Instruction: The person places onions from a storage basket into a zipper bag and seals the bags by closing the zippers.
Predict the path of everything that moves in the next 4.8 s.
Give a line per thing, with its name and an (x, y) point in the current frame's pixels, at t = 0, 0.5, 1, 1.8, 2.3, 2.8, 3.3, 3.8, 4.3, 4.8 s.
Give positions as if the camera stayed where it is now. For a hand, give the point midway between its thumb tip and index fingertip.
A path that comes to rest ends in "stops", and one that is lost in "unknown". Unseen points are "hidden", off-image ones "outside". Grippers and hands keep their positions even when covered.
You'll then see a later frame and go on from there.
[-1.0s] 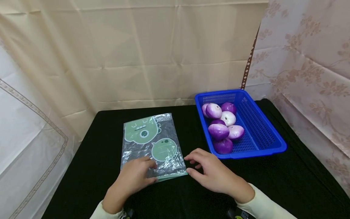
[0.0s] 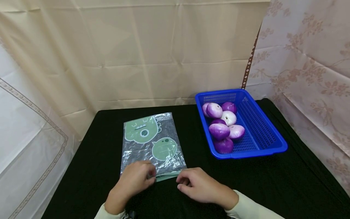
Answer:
clear zipper bag with green print: (153, 146) (154, 145) (155, 142) (158, 137) (156, 137) (150, 136) (151, 136) (151, 138) (152, 135) (153, 134)
left hand: (156, 179) (157, 171) (158, 162) (155, 142) (148, 125) (137, 118) (138, 119) (139, 123) stops
right hand: (177, 186) (173, 186) (167, 172) (169, 154) (173, 154) (181, 157) (183, 157) (180, 154) (177, 147) (179, 146)

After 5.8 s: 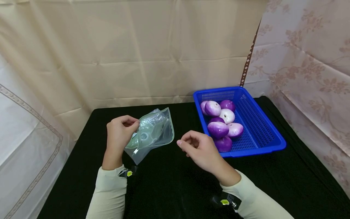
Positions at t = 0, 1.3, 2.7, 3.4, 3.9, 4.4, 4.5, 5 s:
peeled purple onion: (218, 129) (218, 129) (219, 127) (217, 125) (206, 121) (190, 120) (187, 120) (173, 119)
right hand: (180, 142) (224, 122) (221, 126) (218, 124) (207, 120) (192, 120) (189, 120) (175, 118)

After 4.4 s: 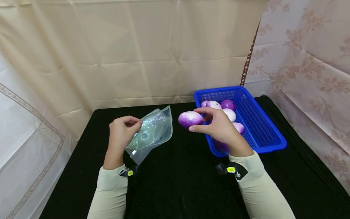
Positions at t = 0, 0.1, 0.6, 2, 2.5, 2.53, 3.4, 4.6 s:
peeled purple onion: (190, 120) (187, 119) (173, 118) (156, 138) stops
right hand: (192, 119) (189, 119) (175, 117) (165, 122) (166, 122) (166, 122) (169, 121) (201, 105)

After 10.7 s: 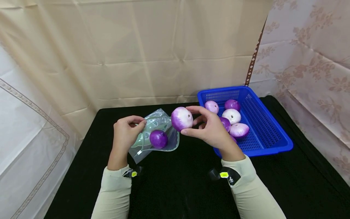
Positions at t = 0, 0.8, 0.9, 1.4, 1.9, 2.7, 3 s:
peeled purple and white onion: (182, 119) (173, 124) (172, 125) (168, 142) (163, 141) stops
right hand: (185, 120) (175, 126) (175, 126) (176, 124) (179, 122) (181, 121) (186, 118)

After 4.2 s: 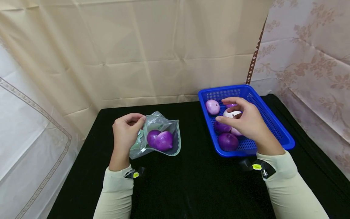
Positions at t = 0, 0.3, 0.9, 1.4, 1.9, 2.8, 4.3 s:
peeled pale lilac onion: (236, 131) (236, 131) (236, 131) (236, 131) (240, 128) (245, 124) (236, 111)
right hand: (219, 109) (231, 109) (243, 119) (243, 125) (242, 128) (247, 124) (241, 111)

